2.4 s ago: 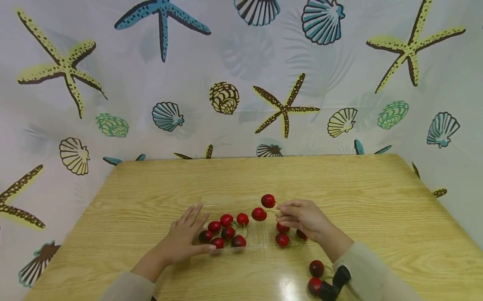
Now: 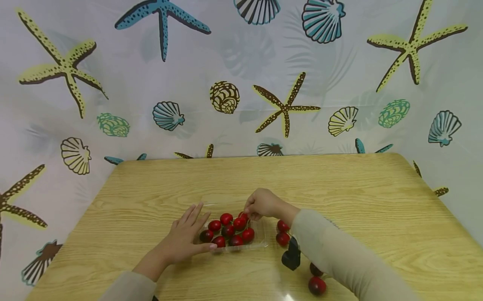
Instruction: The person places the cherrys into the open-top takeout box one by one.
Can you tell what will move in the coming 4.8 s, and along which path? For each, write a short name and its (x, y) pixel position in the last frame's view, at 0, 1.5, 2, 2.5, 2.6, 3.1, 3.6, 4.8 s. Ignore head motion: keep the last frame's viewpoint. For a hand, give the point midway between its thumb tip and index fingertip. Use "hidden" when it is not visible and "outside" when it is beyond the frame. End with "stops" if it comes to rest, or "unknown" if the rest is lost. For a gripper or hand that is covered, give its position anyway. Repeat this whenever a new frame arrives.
right hand: (233, 206) (254, 201) (274, 209) (295, 219) (298, 222) (306, 234) (310, 247) (306, 259)

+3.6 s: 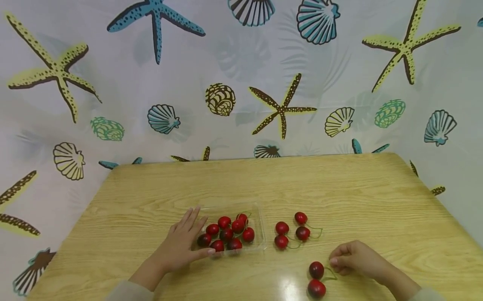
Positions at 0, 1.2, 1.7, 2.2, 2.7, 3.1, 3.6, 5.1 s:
pair of red cherries: (316, 279) (313, 281) (314, 279) (311, 274) (308, 270) (299, 261) (282, 241) (235, 223)
right hand: (308, 250) (305, 261) (307, 257) (304, 251) (302, 248) (294, 239) (279, 225) (238, 210)

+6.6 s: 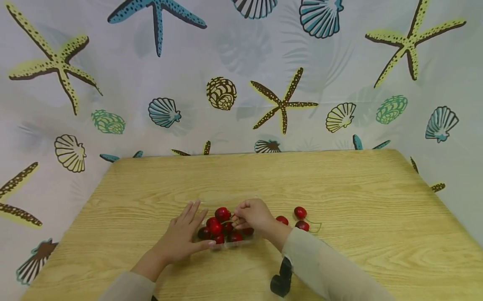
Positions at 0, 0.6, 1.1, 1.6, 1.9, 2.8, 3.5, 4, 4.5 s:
right hand: (223, 206) (221, 204) (224, 204) (235, 201) (246, 200) (271, 197) (287, 198) (297, 200) (303, 203)

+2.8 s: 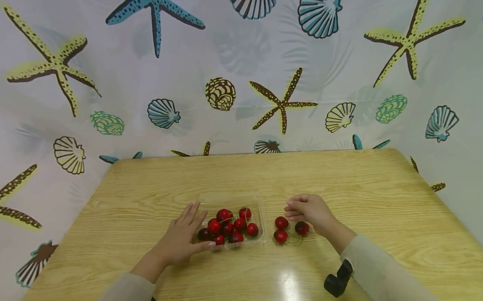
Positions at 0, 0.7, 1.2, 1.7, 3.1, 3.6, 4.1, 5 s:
pair of red cherries: (302, 225) (302, 225) (302, 225) (302, 225) (300, 222) (301, 214) (295, 209) (271, 209)
right hand: (270, 197) (287, 198) (297, 200) (303, 203) (297, 216) (298, 208) (294, 201) (274, 197)

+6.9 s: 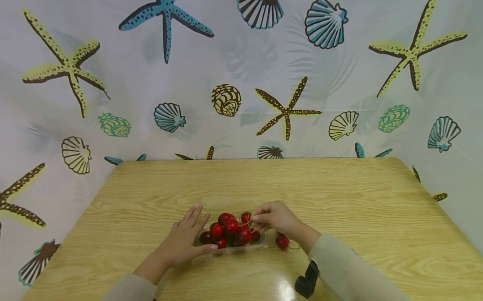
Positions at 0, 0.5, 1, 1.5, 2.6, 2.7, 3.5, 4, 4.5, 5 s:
pair of red cherries: (238, 231) (234, 232) (230, 231) stops
right hand: (238, 211) (233, 212) (230, 212) (227, 212) (237, 206) (240, 206) (264, 209) (277, 214) (282, 220) (282, 227)

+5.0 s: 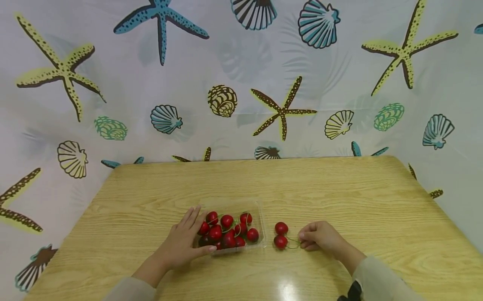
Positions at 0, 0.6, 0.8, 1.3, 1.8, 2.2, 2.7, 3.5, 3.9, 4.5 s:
pair of red cherries: (281, 235) (280, 235) (281, 236) (286, 233) (281, 222) (268, 216) (253, 217) (236, 223) stops
right hand: (280, 226) (278, 231) (279, 229) (281, 221) (278, 211) (268, 205) (254, 205) (238, 209) (236, 210) (235, 211)

